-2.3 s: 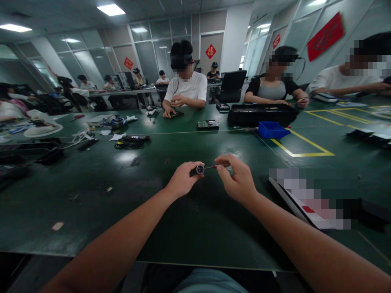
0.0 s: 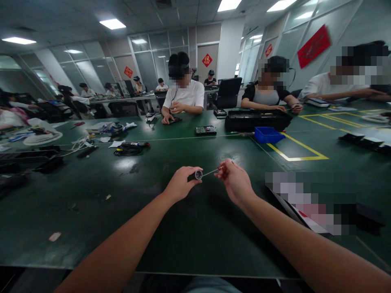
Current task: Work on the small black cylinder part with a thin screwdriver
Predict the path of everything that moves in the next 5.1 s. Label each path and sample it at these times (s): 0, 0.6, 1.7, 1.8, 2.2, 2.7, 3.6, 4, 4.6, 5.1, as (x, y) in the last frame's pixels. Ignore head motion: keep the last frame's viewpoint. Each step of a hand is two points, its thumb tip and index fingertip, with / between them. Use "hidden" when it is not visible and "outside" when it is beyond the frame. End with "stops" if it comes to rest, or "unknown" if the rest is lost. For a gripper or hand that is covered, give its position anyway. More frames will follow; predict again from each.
right hand: (226, 157)/(221, 164) (217, 161)/(217, 167) (218, 164)/(213, 166) (218, 163)/(214, 164) (226, 157)/(221, 163) (223, 160)/(219, 164) (215, 163)/(218, 172) (217, 163)/(213, 170) (221, 161)/(216, 164) (227, 158)/(221, 163)

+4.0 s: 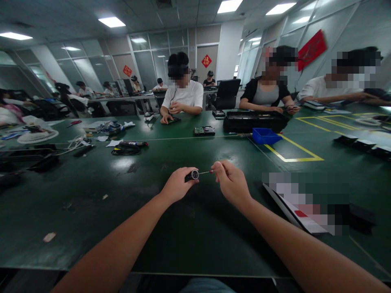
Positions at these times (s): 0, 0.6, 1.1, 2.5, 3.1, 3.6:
left hand: (198, 180)/(199, 171) (197, 178)/(198, 168) (198, 181)/(199, 171) (198, 184)/(200, 173) (198, 185)/(200, 175) (193, 174)/(194, 164)
right hand: (215, 164)/(211, 171) (219, 161)/(214, 164) (225, 159)/(219, 164) (216, 165)/(213, 168) stops

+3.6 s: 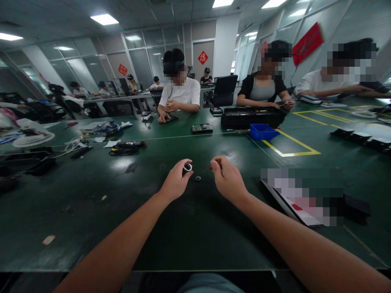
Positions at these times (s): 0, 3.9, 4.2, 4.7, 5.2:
small black cylinder with silver rim: (187, 168) (71, 169) (125, 159) (196, 177) (194, 177)
left hand: (191, 172)/(192, 162) (70, 164)/(70, 159) (127, 155)/(131, 146) (197, 179)/(205, 168) (196, 182)/(200, 175)
right hand: (213, 162)/(211, 165) (207, 165)/(206, 169) (207, 165)/(206, 169) (207, 166)/(206, 169) (204, 167)/(207, 175)

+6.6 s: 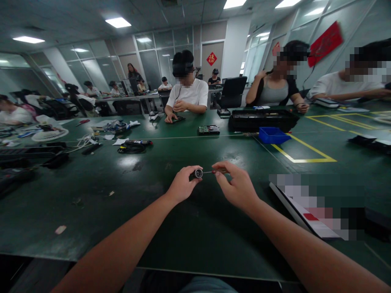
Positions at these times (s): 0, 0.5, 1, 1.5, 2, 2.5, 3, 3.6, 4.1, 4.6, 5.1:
right hand: (216, 172)/(211, 168) (216, 169)/(212, 167) (228, 157)/(222, 161) (226, 160)/(222, 164) (219, 166)/(216, 168) (222, 162)/(219, 165) (215, 164)/(220, 173) (218, 165)/(214, 171) (221, 162)/(219, 165) (227, 159)/(224, 164) (220, 163)/(218, 167)

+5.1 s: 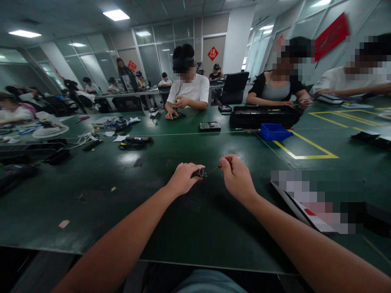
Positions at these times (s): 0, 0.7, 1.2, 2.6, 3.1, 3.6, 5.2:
small black cylinder with silver rim: (199, 173) (195, 171) (197, 175) hidden hidden (77, 169) (209, 176)
left hand: (201, 178)/(204, 168) (203, 174)/(202, 170) (202, 179)/(201, 177) unknown
right hand: (221, 159)/(219, 163) (222, 158)/(219, 162) (221, 159)/(219, 164) (217, 162)/(214, 166) (216, 163)/(213, 166) (212, 165)/(211, 167) unknown

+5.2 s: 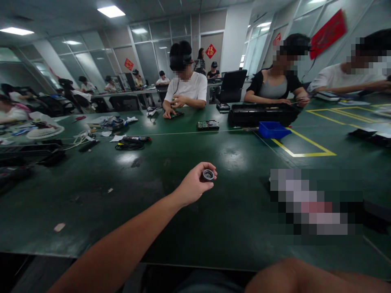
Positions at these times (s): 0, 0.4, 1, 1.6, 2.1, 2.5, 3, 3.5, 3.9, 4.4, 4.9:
small black cylinder with silver rim: (207, 176) (204, 171) (200, 170) stops
left hand: (214, 186)/(215, 171) (212, 181)/(213, 167) (204, 177)/(207, 165) (203, 177)/(207, 165) (203, 176)/(207, 165) (203, 177)/(207, 165) (201, 175)/(205, 164) (199, 174)/(205, 164) (200, 176)/(202, 167) stops

